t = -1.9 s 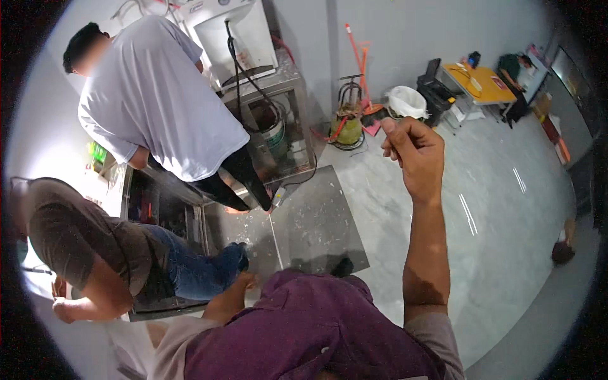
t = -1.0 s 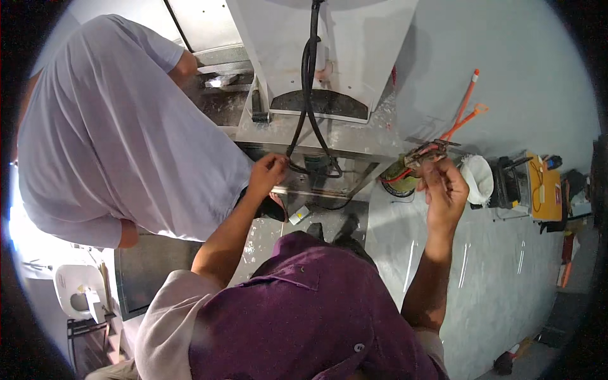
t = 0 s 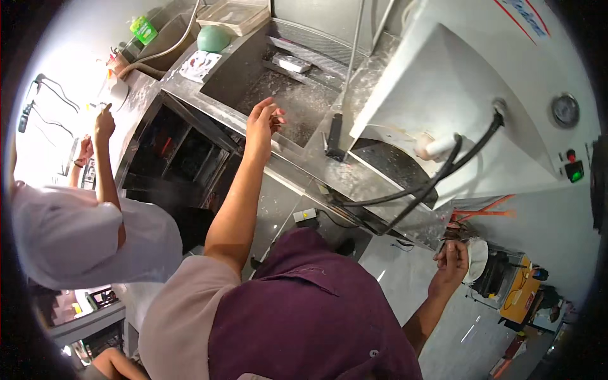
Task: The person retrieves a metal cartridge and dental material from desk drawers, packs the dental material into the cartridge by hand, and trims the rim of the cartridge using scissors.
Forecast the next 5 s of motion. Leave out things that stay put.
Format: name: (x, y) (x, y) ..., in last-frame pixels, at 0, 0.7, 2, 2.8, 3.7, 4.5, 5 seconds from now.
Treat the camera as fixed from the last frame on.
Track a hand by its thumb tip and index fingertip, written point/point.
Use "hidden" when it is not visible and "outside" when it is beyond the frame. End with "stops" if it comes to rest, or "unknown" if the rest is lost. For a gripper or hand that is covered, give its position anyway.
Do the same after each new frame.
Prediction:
left hand: (272, 103)/(273, 96) (235, 103)/(227, 93) (193, 72)/(195, 62) (188, 70)/(192, 61) (281, 211)/(281, 212) (280, 267)/(279, 269) (473, 326)/(469, 326)
right hand: (453, 242)/(451, 241) (449, 243)/(445, 242) (424, 264)/(421, 264) (417, 267)/(416, 266) (357, 306)/(365, 304) outside outside

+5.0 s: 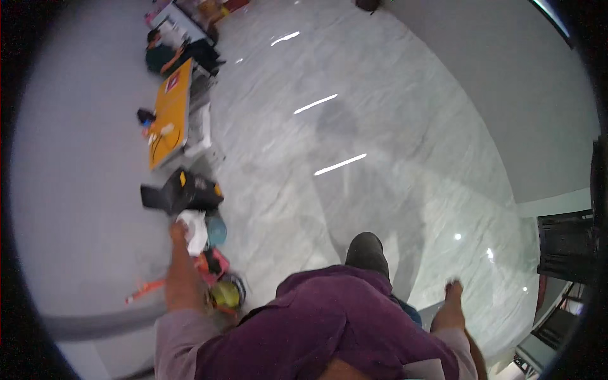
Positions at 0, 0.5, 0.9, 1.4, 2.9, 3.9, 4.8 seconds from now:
left hand: (190, 210)/(194, 213) (296, 176)/(290, 178) (299, 62)/(301, 67) (313, 45)/(315, 48) outside outside outside
right hand: (454, 281)/(450, 280) (419, 133)/(420, 138) outside outside outside outside outside

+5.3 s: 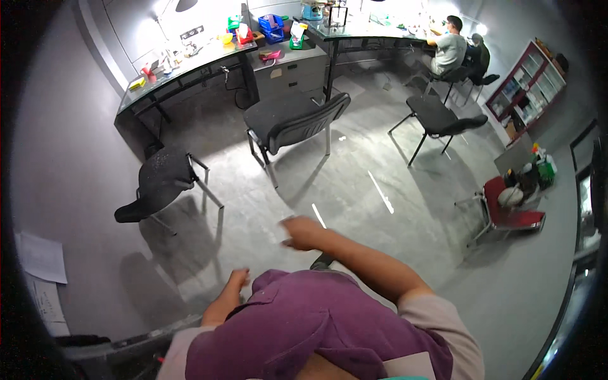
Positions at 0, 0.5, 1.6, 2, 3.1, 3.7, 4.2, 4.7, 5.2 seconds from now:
clear plastic bag: hidden hidden hidden hidden (307, 69) (301, 66) (306, 48) (307, 41) (309, 36)
left hand: (247, 270)/(248, 272) (287, 127)/(291, 137) (279, 79)/(284, 86) (274, 83)/(279, 81) (296, 75)/(288, 77) (293, 68)/(290, 73) (292, 56)/(295, 57) (293, 50)/(295, 51) (295, 48)/(300, 46)
right hand: (282, 252)/(277, 233) (368, 115)/(366, 115) (389, 74)/(390, 78) (382, 66)/(383, 70) (363, 62)/(364, 67) (345, 50)/(345, 53) (311, 45)/(311, 52) (312, 35)/(316, 42) (314, 31)/(316, 37)

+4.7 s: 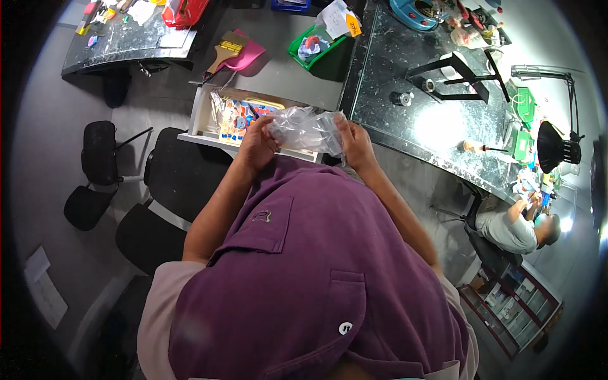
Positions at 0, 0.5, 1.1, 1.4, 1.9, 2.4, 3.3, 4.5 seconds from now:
clear plastic bag: (304, 131) (307, 138) (307, 150) (318, 151) (312, 152) (331, 158) (224, 139) (262, 109)
metal cartridge tube: (313, 141) (313, 148) (313, 160) (328, 152) (311, 149) (248, 131) (204, 124) (219, 120)
left hand: (272, 115)/(281, 112) (271, 123)/(283, 128) (281, 130)/(300, 128) (307, 144)/(316, 138) (304, 157)/(306, 149) (240, 132)/(253, 139) (215, 126)/(213, 127) (241, 123)/(217, 129)
right hand: (333, 118)/(337, 129) (339, 123)/(342, 124) (328, 156)/(328, 144) (347, 132)/(353, 124) (341, 137)/(346, 137) (359, 158)/(357, 150) (336, 160)/(334, 158) (291, 134)/(294, 132)

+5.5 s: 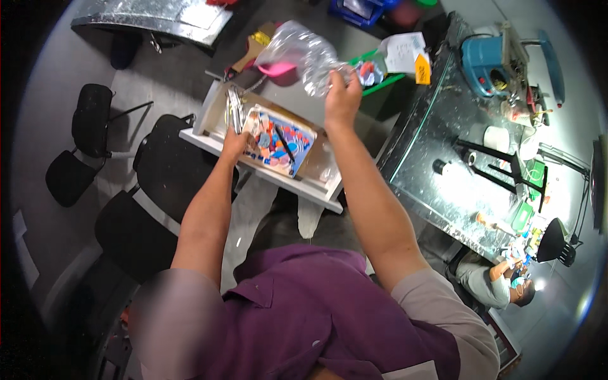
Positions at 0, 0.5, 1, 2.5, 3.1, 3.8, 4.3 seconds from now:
clear plastic bag: (304, 55) (341, 34) stops
metal cartridge tube: (237, 120) (215, 122) hidden (279, 97) (456, 160) (453, 159) hidden
colorful patterned book: (279, 142) (266, 119) (283, 43) (288, 46) stops
black pen: (284, 143) (257, 143) (298, 44) hidden hidden hidden hidden
translucent tub of pink material: hidden (282, 167) (283, 147) (438, 226) (452, 220) (459, 208) (467, 209)
yellow plastic lid: hidden (279, 160) (277, 139) (457, 238) (456, 220) (495, 257) (482, 253)
left hand: (248, 132)/(246, 125) (234, 124)/(234, 131) (262, 53)/(260, 54) (297, 103)/(290, 101) (461, 176)/(456, 164) (456, 176)/(449, 164) (462, 187)/(458, 179)
right hand: (333, 69)/(334, 66) (326, 138)/(325, 134) (295, 150)/(299, 154) (456, 253)/(449, 246) (460, 222)/(460, 215) (490, 257)/(497, 251) (491, 258)/(491, 252)

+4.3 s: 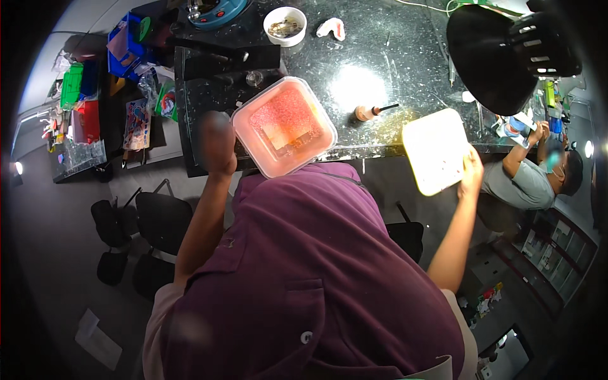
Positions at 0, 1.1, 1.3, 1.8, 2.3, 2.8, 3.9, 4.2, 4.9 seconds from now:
gray desk drawer: (166, 182) (166, 182) (166, 182) (182, 152) (182, 155) (185, 172) (195, 185) (193, 187) (191, 187)
metal cartridge tube: hidden (197, 149) (170, 178) (180, 164) (176, 168) (180, 202) (223, 204) (210, 206) (197, 207)
yellow plastic lid: (438, 151) (423, 98) (423, 98) (423, 98) (423, 98) (423, 98) hidden hidden hidden
left hand: (229, 124)/(227, 118) (203, 146)/(197, 149) (174, 170)/(177, 177) (177, 152)/(187, 153) (174, 151)/(179, 153) (179, 192)/(188, 196) (225, 208)/(219, 207) (213, 210)/(209, 210) (199, 211)/(193, 209)
right hand: (464, 150)/(462, 141) (342, 154)/(349, 170) (307, 169)/(316, 180) (308, 221)/(311, 217) (349, 243)/(353, 242) (315, 212)/(319, 211) (227, 180)/(225, 157) (234, 205)/(238, 198) (208, 168)/(214, 151)

